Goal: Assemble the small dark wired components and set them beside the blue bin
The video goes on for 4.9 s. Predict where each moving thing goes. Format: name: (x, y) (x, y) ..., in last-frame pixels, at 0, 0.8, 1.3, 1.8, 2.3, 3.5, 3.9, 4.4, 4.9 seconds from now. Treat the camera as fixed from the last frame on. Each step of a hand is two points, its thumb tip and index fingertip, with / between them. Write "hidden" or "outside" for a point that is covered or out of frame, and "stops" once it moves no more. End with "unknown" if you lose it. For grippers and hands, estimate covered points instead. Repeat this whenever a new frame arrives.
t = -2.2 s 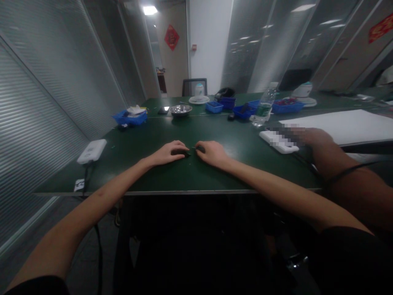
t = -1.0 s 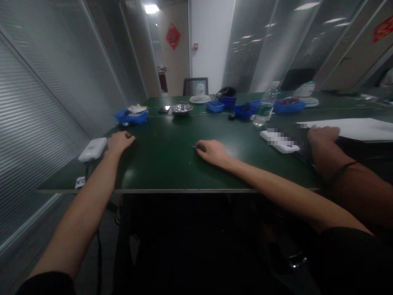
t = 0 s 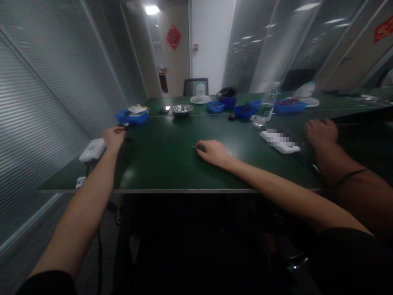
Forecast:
small black component: (128, 139) (129, 139) (129, 139) (151, 143) (179, 149) (182, 152) (183, 152) (181, 151) (140, 136)
small thin metal-tipped tool: (195, 147) (195, 147) (195, 147) (194, 147) (190, 151) (187, 151) (187, 152) (193, 150) (192, 150)
left hand: (125, 132)/(123, 129) (128, 138)/(126, 138) (128, 140)/(126, 138) unknown
right hand: (198, 151)/(197, 147) (198, 150)/(197, 147) (198, 151)/(197, 147) (198, 150)/(196, 147) (194, 154)/(191, 150) (193, 156)/(188, 151) (192, 155)/(187, 151) (194, 151)/(194, 151) (195, 151)/(195, 151)

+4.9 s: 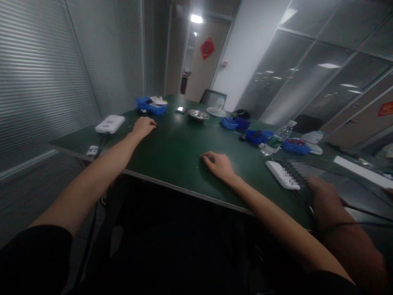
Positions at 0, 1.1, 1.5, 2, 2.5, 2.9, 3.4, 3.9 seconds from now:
small black component: (155, 126) (150, 123) (180, 142) (193, 154) stops
left hand: (157, 128)/(158, 127) (152, 125)/(151, 124) (178, 142)/(182, 140) (191, 155)/(194, 153) (191, 156)/(195, 154) (192, 157)/(196, 155) (191, 157)/(200, 148) (191, 155)/(196, 152)

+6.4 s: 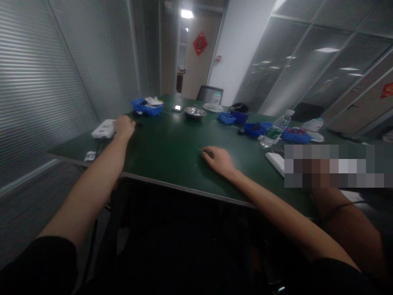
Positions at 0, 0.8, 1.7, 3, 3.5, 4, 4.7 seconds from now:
small black component: (139, 125) (139, 124) (139, 123) (143, 126) (145, 127) (161, 136) (190, 152)
left hand: (136, 123)/(134, 123) (138, 125)/(140, 123) (140, 124)/(140, 124) (144, 126)/(141, 126) (146, 126)/(141, 127) unknown

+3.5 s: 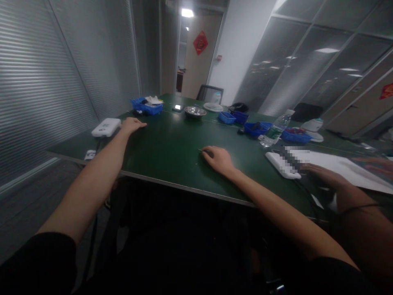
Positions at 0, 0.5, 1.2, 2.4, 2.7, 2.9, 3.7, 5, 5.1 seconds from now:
small black component: (146, 126) (161, 135) (190, 151) (191, 152) (193, 153) (189, 149) (145, 124) (169, 135) (179, 141)

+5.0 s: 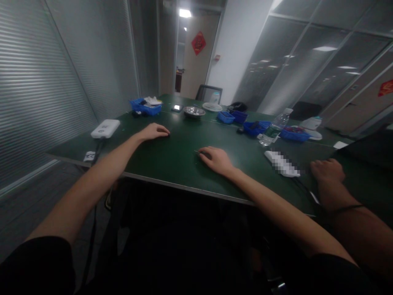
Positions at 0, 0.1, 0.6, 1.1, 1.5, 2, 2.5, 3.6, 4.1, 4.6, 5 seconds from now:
small black component: (168, 135) (178, 141) (190, 150) (194, 153) (192, 151) (155, 127) (139, 123) hidden (166, 132) (190, 151) (193, 152)
left hand: (167, 136)/(170, 134) (177, 141)/(180, 140) (188, 151)/(193, 150) (191, 155)/(196, 152) (190, 153)/(192, 152) (156, 129)/(157, 127) (139, 126)/(139, 122) unknown

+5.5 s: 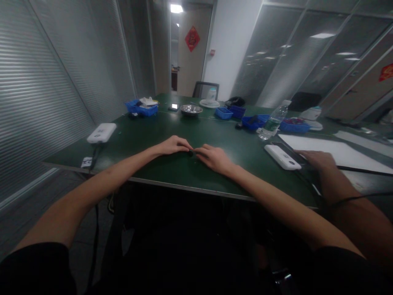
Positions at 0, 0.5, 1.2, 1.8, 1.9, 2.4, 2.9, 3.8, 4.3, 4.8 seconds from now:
small black component: (192, 152) (192, 153) (193, 150) (183, 143) (170, 135) (140, 127) (139, 128) (140, 125) (141, 124) (145, 128)
left hand: (189, 152)/(194, 151) (190, 153)/(194, 152) (191, 156)/(198, 145) (179, 144)/(183, 142) (168, 137)/(171, 135) (138, 131)/(138, 126) (133, 129)/(133, 123) (140, 126)/(141, 123) (140, 127)/(143, 124) (146, 128)/(146, 129)
right hand: (198, 157)/(194, 152) (197, 156)/(194, 152) (199, 151)/(199, 148) (201, 151)/(201, 149) stops

